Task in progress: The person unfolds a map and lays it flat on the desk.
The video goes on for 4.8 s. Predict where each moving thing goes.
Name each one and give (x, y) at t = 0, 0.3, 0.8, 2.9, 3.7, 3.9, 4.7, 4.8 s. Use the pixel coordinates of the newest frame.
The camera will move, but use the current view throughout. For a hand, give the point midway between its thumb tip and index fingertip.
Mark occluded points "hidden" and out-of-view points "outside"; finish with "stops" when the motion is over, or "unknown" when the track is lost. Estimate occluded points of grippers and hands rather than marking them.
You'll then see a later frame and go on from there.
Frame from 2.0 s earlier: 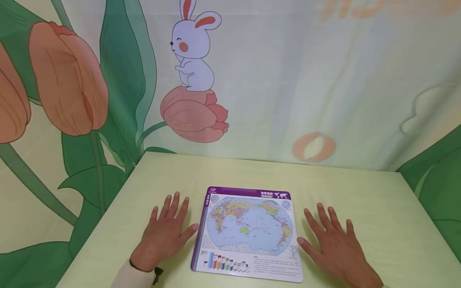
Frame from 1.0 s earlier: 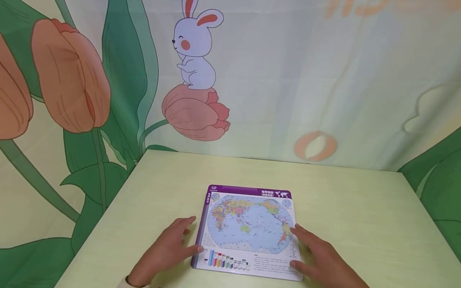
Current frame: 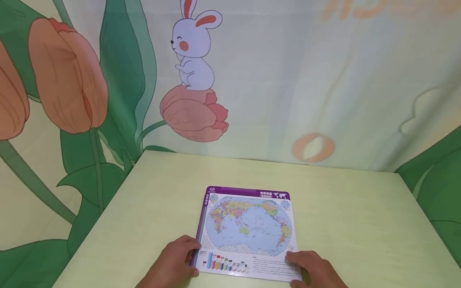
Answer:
folding world map with purple border: (247, 231) (248, 231) (245, 230) (239, 223) stops
right hand: (283, 260) (283, 260) (284, 260) (286, 216) (253, 245) (248, 251) (228, 271) (226, 273)

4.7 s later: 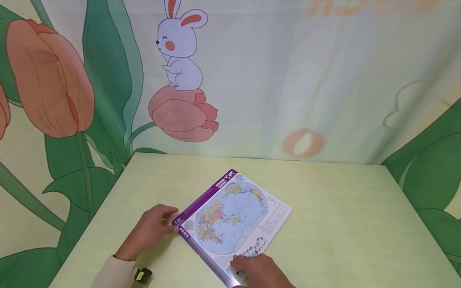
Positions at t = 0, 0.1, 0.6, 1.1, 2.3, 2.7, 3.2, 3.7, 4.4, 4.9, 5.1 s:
folding world map with purple border: (233, 221) (232, 221) (232, 221) (232, 221) (231, 218) (231, 216) (233, 213) (236, 212) stops
left hand: (182, 213) (183, 212) (185, 216) (186, 217) (186, 226) (189, 232) (196, 243) (204, 248) (205, 243) stops
right hand: (229, 269) (227, 271) (227, 275) (229, 277) (245, 271) (249, 265) (258, 251) (265, 238) (264, 238) (254, 240) (241, 240)

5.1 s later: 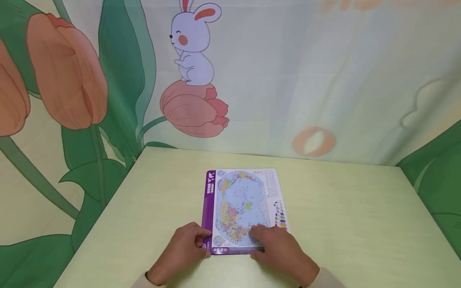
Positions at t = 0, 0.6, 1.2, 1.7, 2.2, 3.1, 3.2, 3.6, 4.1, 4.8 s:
folding world map with purple border: (245, 209) (246, 209) (246, 208) (245, 208) (246, 209) (248, 207) (248, 207) (246, 206) (247, 208) (259, 201)
left hand: (213, 236) (212, 236) (212, 236) (211, 237) (210, 237) (210, 236) (210, 236) (203, 231) (190, 229) (168, 227)
right hand: (249, 237) (222, 237) (214, 237) (216, 235) (228, 233) (277, 227) (277, 227) (284, 222) (306, 214) (338, 223)

